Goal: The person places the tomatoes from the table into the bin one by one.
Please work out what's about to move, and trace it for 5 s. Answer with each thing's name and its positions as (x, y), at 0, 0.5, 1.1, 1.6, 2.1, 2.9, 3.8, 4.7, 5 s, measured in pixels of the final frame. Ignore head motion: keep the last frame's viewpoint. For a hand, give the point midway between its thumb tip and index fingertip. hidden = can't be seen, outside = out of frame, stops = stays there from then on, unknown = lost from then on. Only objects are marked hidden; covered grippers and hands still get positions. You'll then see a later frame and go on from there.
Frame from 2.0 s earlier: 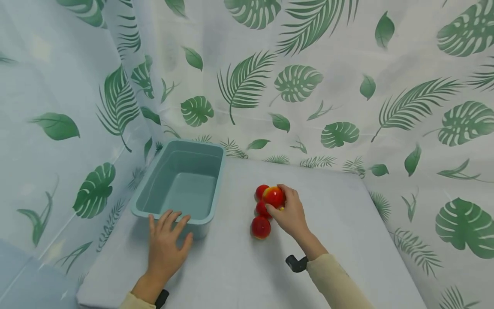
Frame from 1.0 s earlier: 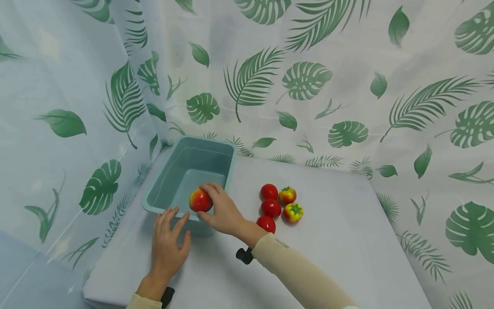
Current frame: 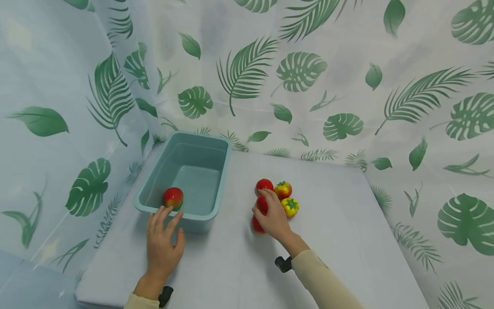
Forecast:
red tomato: (257, 224) (261, 221) (261, 221) (258, 198) (226, 184) (196, 193) (200, 208) stops
right hand: (262, 200) (265, 221) (266, 220) (264, 198) (234, 185) (203, 193) (226, 193) (270, 200) (271, 204)

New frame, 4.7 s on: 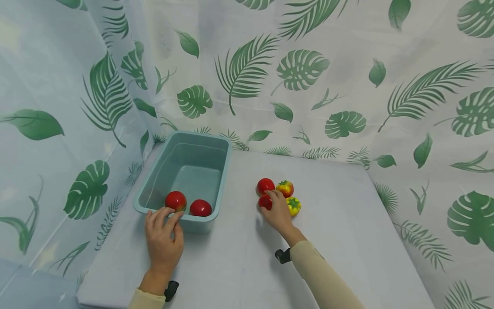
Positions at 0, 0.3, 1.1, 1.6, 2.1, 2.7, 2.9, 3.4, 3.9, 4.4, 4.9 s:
red and yellow tomato: (266, 203) (266, 204) (265, 208) (266, 199) (256, 184) (234, 176) (226, 174) (204, 170) (198, 177) (184, 169) (184, 169)
right hand: (271, 199) (272, 204) (273, 207) (274, 198) (268, 181) (246, 174) (238, 171) (219, 168) (214, 173) (215, 176) (246, 175)

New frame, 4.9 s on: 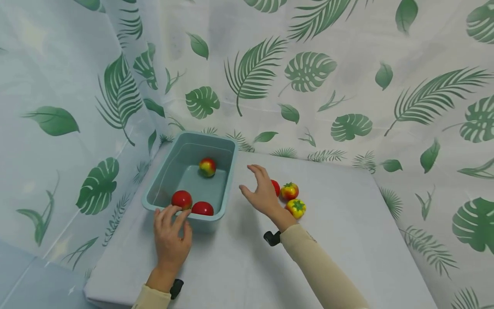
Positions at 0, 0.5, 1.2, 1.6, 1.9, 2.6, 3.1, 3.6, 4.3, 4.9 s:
yellow-topped tomato: (296, 209) (295, 208) (295, 208) (295, 208) (295, 208) (295, 198) (275, 186) (242, 175) (214, 169) (210, 166)
right hand: (252, 175) (288, 183) (303, 203) (302, 205) (303, 207) (304, 201) (281, 185) (249, 175) (219, 174) (218, 173)

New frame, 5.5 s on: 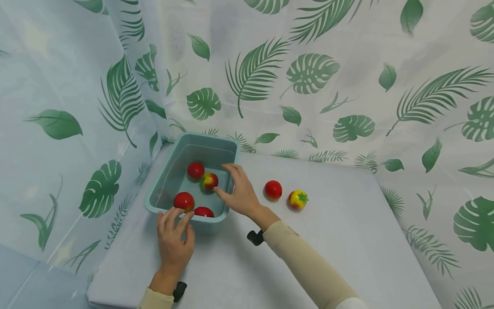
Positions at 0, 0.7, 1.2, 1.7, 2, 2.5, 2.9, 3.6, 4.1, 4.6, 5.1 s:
yellow-topped tomato: (297, 200) (297, 200) (297, 200) (297, 198) (297, 198) (297, 198) (286, 189) (258, 177) (234, 172) (222, 175) (212, 178)
right hand: (228, 177) (279, 172) (301, 184) (303, 194) (303, 197) (304, 196) (292, 188) (264, 174) (241, 170) (229, 172) (218, 177)

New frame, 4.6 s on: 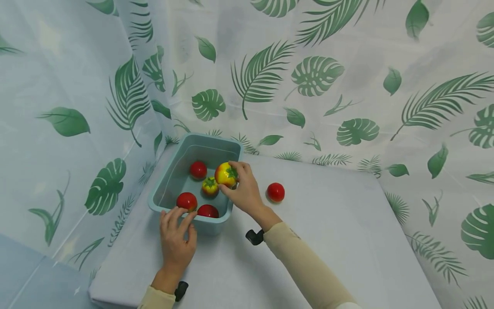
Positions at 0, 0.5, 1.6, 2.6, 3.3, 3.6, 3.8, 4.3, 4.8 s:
yellow-topped tomato: (226, 175) (216, 179) (214, 204) stops
red tomato: (276, 192) (276, 192) hidden (276, 192) (274, 193) (278, 197) (280, 198) (274, 191) (257, 173)
right hand: (233, 173) (222, 178) (267, 169) (284, 192) (281, 191) (285, 194) (287, 195) (282, 189) (264, 173)

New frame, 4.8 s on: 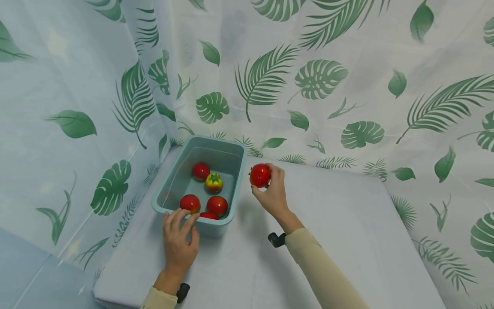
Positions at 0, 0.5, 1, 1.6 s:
red tomato: (260, 175) (237, 170) (214, 178) (207, 182)
right hand: (267, 175) (244, 169) (222, 177) (215, 182)

